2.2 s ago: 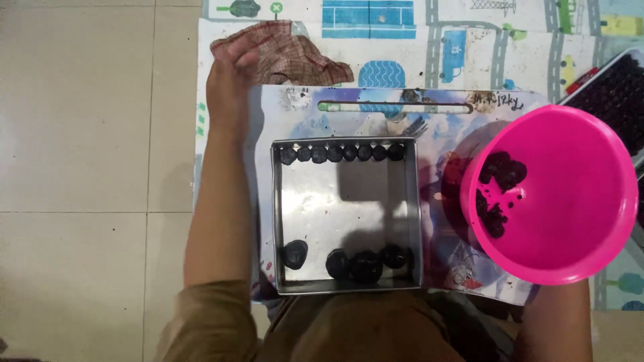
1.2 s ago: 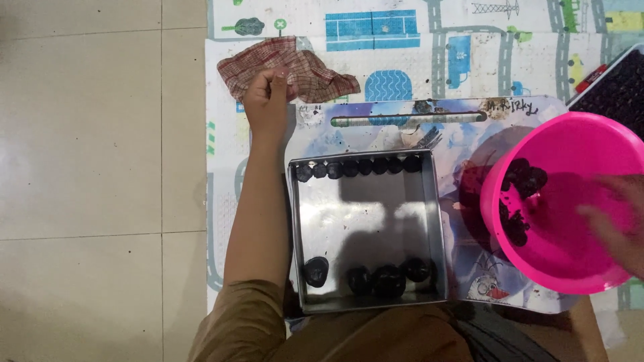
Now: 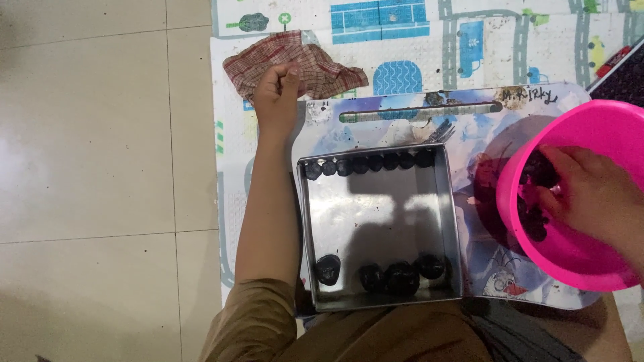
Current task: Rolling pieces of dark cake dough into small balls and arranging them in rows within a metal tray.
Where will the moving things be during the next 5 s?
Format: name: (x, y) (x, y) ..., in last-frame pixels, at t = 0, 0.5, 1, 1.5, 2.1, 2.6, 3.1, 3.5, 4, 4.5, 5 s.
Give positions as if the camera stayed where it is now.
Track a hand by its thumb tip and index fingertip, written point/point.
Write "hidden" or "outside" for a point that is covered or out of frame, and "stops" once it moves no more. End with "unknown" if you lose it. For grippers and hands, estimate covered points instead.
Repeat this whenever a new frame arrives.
right hand: (540, 193)/(543, 149) (534, 202)/(546, 196) (534, 224)/(513, 224) (548, 199)/(535, 196) (534, 202)/(536, 206) (549, 233)/(528, 215) (548, 235)/(530, 219) (542, 215)/(539, 203) (549, 216)/(559, 217) (551, 225)/(552, 214) (548, 219)/(553, 215)

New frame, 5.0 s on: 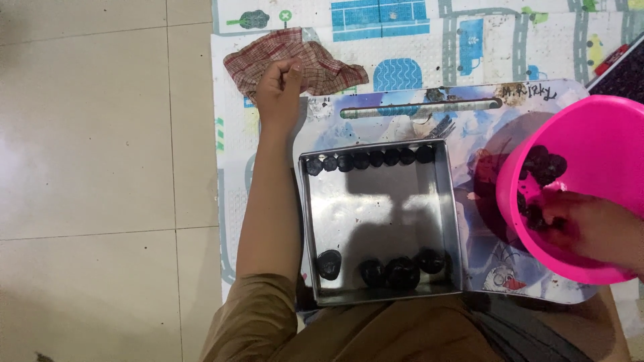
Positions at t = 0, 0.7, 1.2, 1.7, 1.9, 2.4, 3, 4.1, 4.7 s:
right hand: (545, 215)/(550, 211) (543, 214)/(556, 228) (542, 203)/(548, 210) (538, 223)/(535, 209) (541, 194)/(536, 200) (542, 195)/(542, 200) (542, 223)/(528, 205) (548, 218)/(534, 207) (537, 191)/(535, 216)

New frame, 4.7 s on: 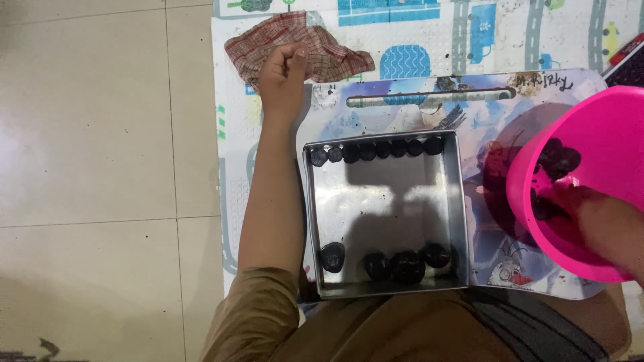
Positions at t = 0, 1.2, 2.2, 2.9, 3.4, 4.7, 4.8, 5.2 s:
left hand: (300, 52)/(307, 47) (300, 53)/(306, 48) (301, 52)/(307, 49) (300, 52)/(306, 49) (299, 52)/(307, 52) (323, 61)/(351, 66) (324, 62)/(349, 64) (343, 76)/(351, 71)
right hand: (545, 186)/(543, 211) (547, 208)/(537, 200) (552, 218)/(540, 196) (553, 200)/(541, 201) (594, 207)/(584, 198) (340, 78)/(336, 70) (345, 74)/(340, 67) (346, 77)/(338, 69)

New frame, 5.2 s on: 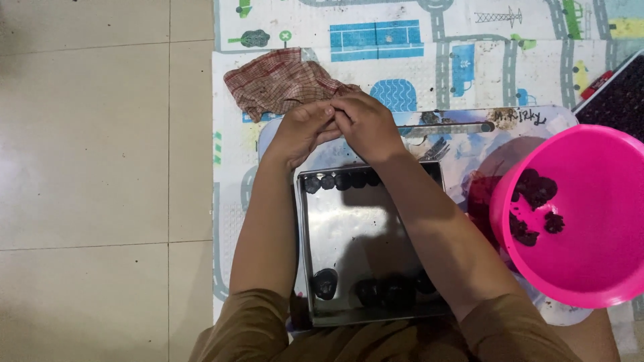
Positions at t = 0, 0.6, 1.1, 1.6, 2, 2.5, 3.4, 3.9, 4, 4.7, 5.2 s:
small dark dough ball: hidden hidden hidden hidden hidden hidden (324, 167) (316, 182) (318, 178) (331, 153) (347, 134)
left hand: (334, 109)/(341, 104) (333, 108)/(339, 109) (326, 101)/(335, 110) (323, 104)/(331, 105) (323, 106)/(331, 110) (325, 107)/(335, 111) (313, 95)/(336, 97) (320, 98)/(337, 99) stops
right hand: (336, 110)/(329, 102) (329, 113)/(326, 103) (329, 111)/(324, 101) (327, 109)/(321, 96) (328, 110)/(321, 100) (333, 110)/(327, 108) (320, 153)/(311, 168) (311, 173)/(299, 184) (316, 168)/(307, 181) (327, 147)/(318, 145) (344, 125)/(332, 121)

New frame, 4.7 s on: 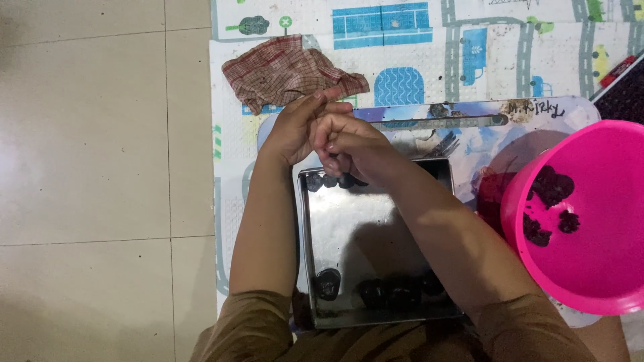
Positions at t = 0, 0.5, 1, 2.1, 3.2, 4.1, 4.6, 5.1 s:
small dark dough ball: (333, 154) (350, 132) (363, 121) (356, 118) hidden hidden (349, 101) hidden
right hand: (328, 148)/(319, 146) (347, 122)/(334, 118) (362, 109)/(352, 100) (358, 87)/(343, 112) (354, 96)/(343, 100) (348, 95)/(339, 91) (340, 99)/(332, 110) (344, 97)/(338, 122)

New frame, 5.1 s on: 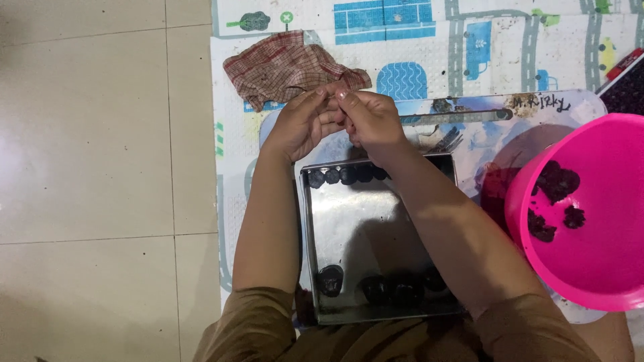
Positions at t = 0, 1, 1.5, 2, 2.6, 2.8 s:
right hand: (346, 92)/(340, 117) (348, 97)/(331, 90) (348, 91)/(339, 105) (333, 101)/(334, 96) (346, 89)/(338, 105) (346, 88)/(339, 118)

